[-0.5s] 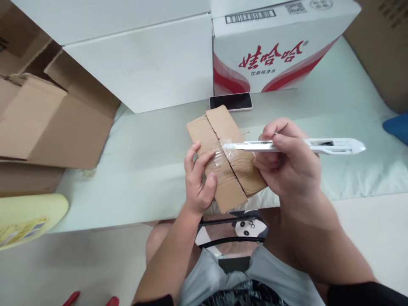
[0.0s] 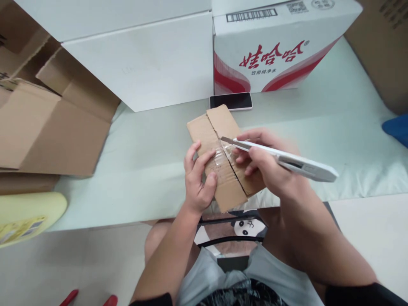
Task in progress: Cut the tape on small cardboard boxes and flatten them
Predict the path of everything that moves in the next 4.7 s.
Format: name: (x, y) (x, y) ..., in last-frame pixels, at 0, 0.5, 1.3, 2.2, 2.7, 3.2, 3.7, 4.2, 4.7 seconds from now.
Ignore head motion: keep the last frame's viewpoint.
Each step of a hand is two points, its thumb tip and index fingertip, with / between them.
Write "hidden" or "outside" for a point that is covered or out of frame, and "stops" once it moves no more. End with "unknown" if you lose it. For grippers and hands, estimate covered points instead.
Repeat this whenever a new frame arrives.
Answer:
white utility knife: (277, 156) (289, 168) (289, 168) (289, 171) (289, 172) (289, 174) (290, 175) stops
right hand: (244, 148)/(239, 142) (249, 156)/(250, 156) (248, 157)/(250, 158) (249, 159)/(250, 161) (249, 162)/(249, 161) (249, 163)/(250, 163) stops

